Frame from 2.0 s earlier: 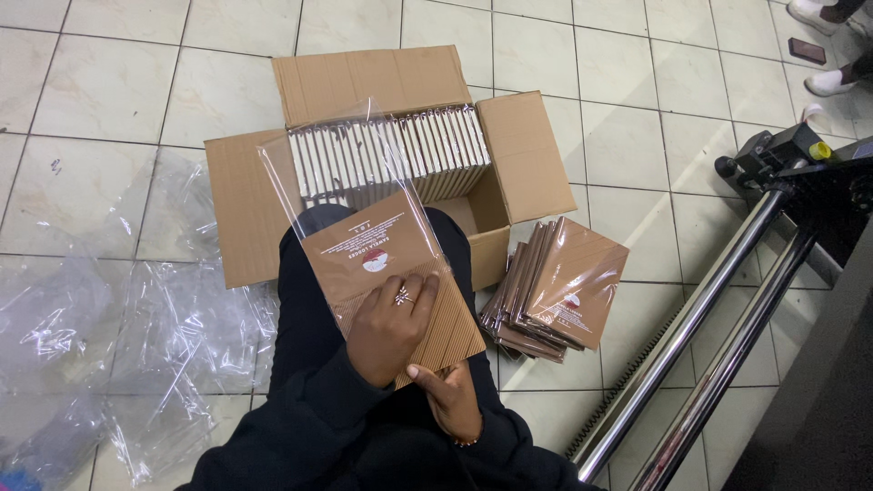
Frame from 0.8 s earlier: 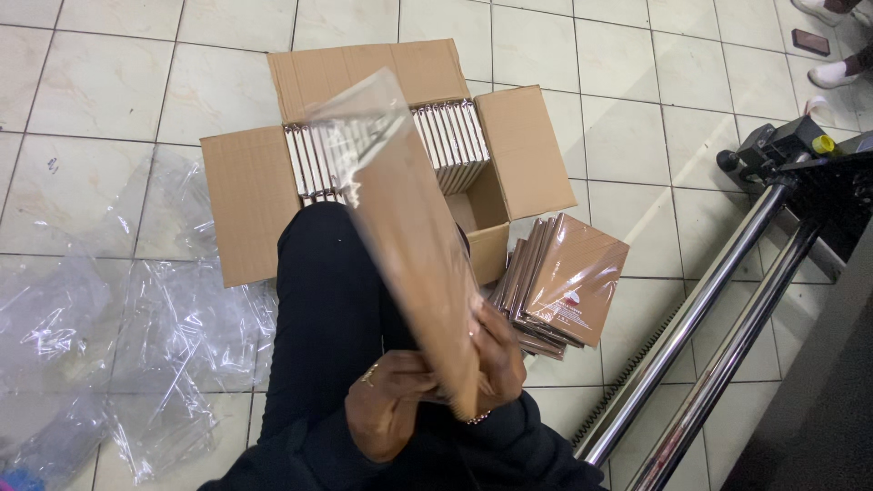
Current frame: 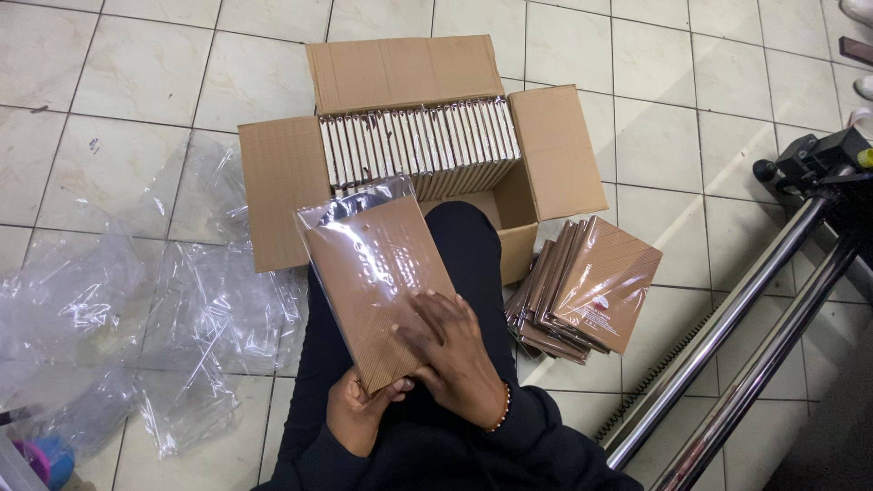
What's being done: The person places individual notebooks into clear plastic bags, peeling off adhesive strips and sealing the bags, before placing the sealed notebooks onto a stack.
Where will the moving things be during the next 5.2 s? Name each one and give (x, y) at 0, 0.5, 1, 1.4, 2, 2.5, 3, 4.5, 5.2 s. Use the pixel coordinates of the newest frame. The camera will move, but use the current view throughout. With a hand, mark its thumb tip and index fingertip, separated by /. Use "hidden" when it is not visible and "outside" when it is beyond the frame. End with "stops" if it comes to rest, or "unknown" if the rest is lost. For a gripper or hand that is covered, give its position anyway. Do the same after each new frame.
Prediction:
brown notebook with logo: (386, 293) (359, 276) (361, 278) (403, 275) (398, 261) (400, 261) (400, 255) (445, 278) (622, 278)
clear plastic bag: (382, 282) (361, 282) (364, 285) (403, 279) (398, 261) (400, 261) (400, 255) (445, 278) (622, 278)
left hand: (400, 380)/(393, 365) (397, 389)/(392, 374) (350, 379)/(359, 365) (361, 368)/(367, 364) (364, 339)/(357, 353) (339, 329)/(332, 341) (393, 336)/(419, 303) (424, 364)/(400, 313) (570, 323)/(563, 289)
right hand: (406, 362)/(398, 329) (413, 370)/(406, 300) (452, 340)/(445, 343) (466, 351)/(460, 350) (463, 311)/(462, 315) (485, 293)/(492, 282) (455, 304)/(456, 273) (494, 298)/(491, 299) (671, 324)/(659, 317)

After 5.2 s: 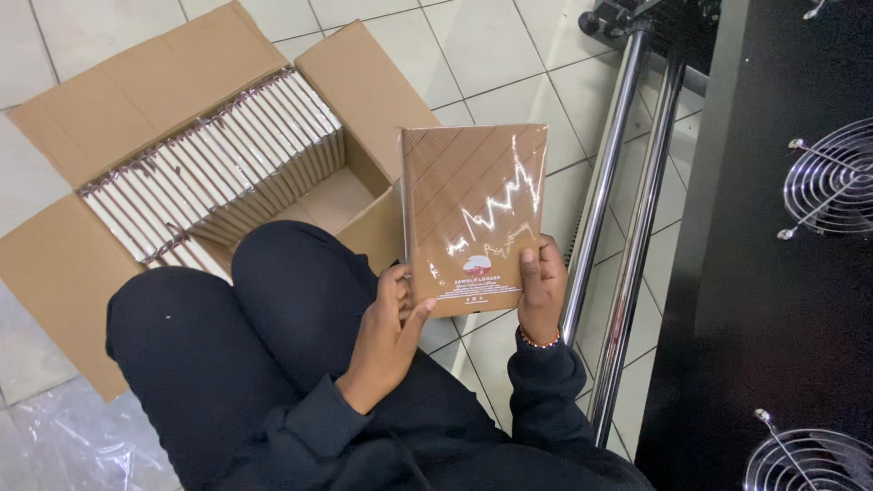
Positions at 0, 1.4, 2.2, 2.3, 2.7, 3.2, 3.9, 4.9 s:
clear plastic bag: hidden hidden outside outside outside outside (159, 386) (216, 401)
left hand: (431, 301)/(414, 267) (234, 418)/(226, 383) outside outside outside outside outside/(122, 483) outside
right hand: (525, 249)/(517, 243) (427, 254)/(445, 214) (270, 357)/(253, 325) (270, 356)/(254, 326) (272, 353)/(259, 323) (273, 362)/(252, 333) (234, 397)/(233, 398) (275, 345)/(266, 349)

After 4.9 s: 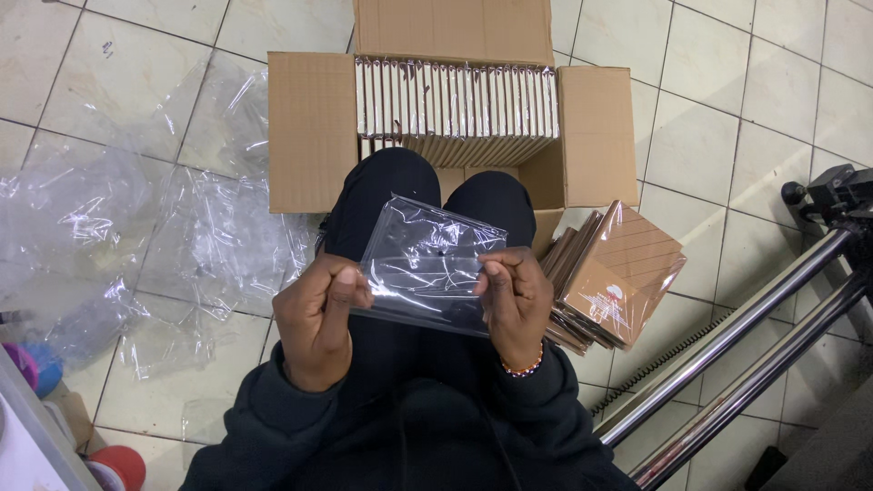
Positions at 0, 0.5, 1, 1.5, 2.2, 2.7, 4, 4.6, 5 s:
clear plastic bag: (428, 266) (427, 249) (301, 248) (373, 52) (381, 113) (374, 115) (407, 179) (433, 176) (433, 167)
brown notebook with logo: hidden hidden (420, 156) (400, 158) (404, 176) (422, 168) (465, 318) (526, 329) (534, 316)
left hand: (348, 268)/(367, 288) (389, 305)/(385, 264) (216, 239)/(230, 244) (377, 127)/(370, 136) (380, 136)/(371, 145) (380, 142)/(374, 148) (415, 227)/(417, 230) (447, 235)/(452, 234) (455, 248)/(467, 225)
right hand: (496, 259)/(483, 256) (459, 279)/(458, 287) (457, 239)/(443, 246) (395, 160)/(417, 168) (398, 171)/(410, 180) (413, 184)/(427, 183) (496, 305)/(517, 268) (578, 324)/(571, 291) (596, 314)/(594, 284)

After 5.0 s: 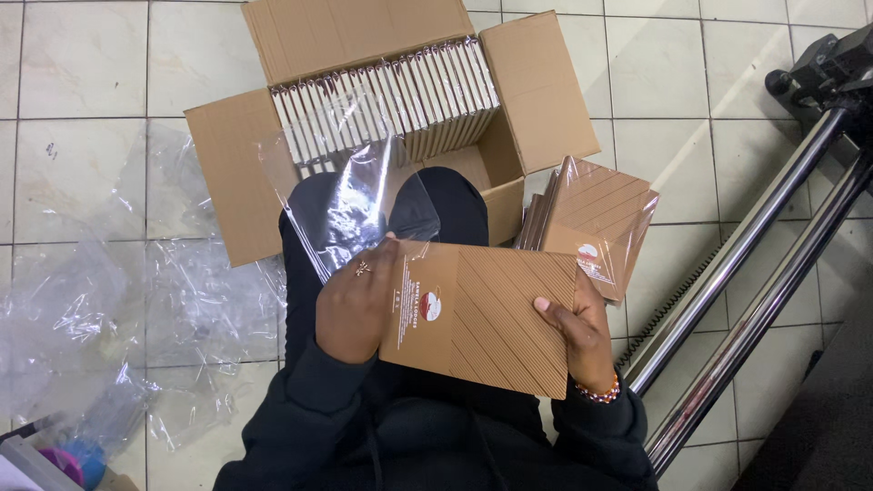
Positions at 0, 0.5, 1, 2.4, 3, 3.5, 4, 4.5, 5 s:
clear plastic bag: (348, 191) (329, 171) (326, 165) (324, 139) (330, 139) (350, 140) (338, 138) (329, 141) (326, 173)
brown notebook with logo: (475, 319) (460, 286) (441, 268) (426, 259) (423, 253) (415, 249) (405, 257) (429, 270) (404, 293)
left hand: (389, 267)/(394, 242) (357, 265)/(358, 252) (334, 257)/(342, 258) (325, 261)/(335, 256) (353, 284)/(368, 273) (352, 261)/(363, 243) (361, 241)/(361, 232) (378, 245)/(374, 242) (317, 252)/(288, 231)
right hand: (540, 299)/(535, 267) (536, 285)/(537, 257) (513, 288)/(511, 262) (469, 314)/(467, 287) (460, 309)/(451, 284) (429, 331)/(451, 278) (417, 351)/(423, 322) (431, 350)/(438, 331) (456, 361)/(425, 343)

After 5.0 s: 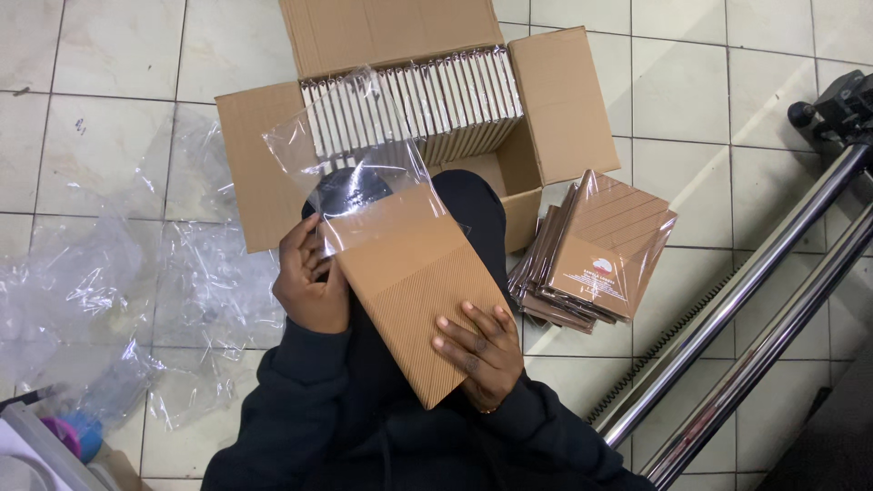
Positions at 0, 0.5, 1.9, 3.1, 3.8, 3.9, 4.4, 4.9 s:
clear plastic bag: (355, 166) (344, 178) (341, 157) (401, 243) (459, 190) (417, 217) (414, 231) (416, 238)
brown notebook with logo: (420, 291) (421, 290) (409, 249) (397, 239) (459, 191) (417, 213) (414, 224) (416, 232)
left hand: (339, 243)/(313, 221) (327, 255)/(330, 251) (404, 267)/(406, 259) (474, 314)/(480, 305) (431, 330)/(428, 328) (412, 332)/(394, 322) (397, 334)/(410, 322) (398, 347)/(401, 342)
right hand: (467, 362)/(437, 342) (469, 354)/(439, 340) (447, 319)/(459, 282) (446, 318)/(448, 284) (426, 299)/(455, 239) (423, 293)/(399, 259) (450, 350)/(439, 319) (484, 317)/(476, 323)

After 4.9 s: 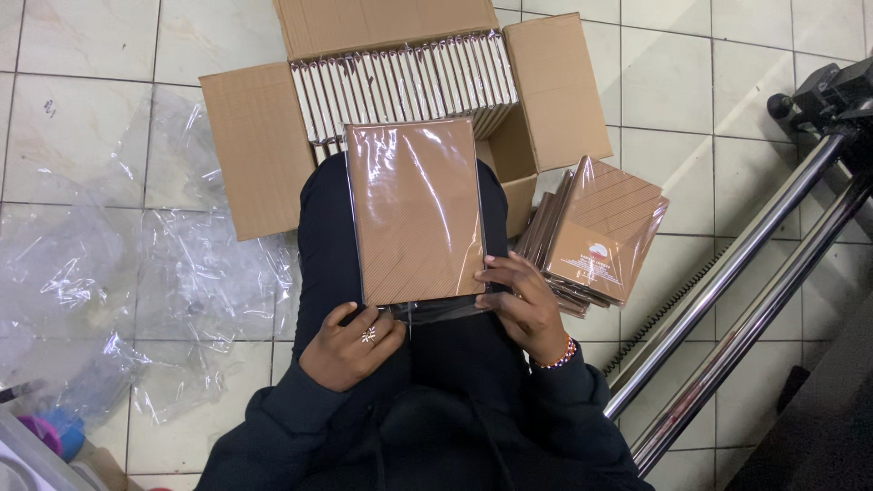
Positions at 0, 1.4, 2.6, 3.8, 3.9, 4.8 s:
clear plastic bag: (416, 218) (379, 209) (371, 212) (354, 200) (372, 227) (614, 230)
brown notebook with logo: (416, 213) (379, 209) (371, 212) (354, 200) (372, 227) (614, 230)
left hand: (399, 329)/(401, 324) (357, 300)/(352, 313) (321, 299)/(315, 314) (304, 278)/(325, 258) (311, 292)/(326, 283) (495, 269)/(504, 264)
right hand: (486, 297)/(477, 304) (457, 279)/(463, 278) (455, 256)/(471, 253) (413, 276)/(395, 249) (434, 284)/(415, 265) (642, 242)/(652, 239)

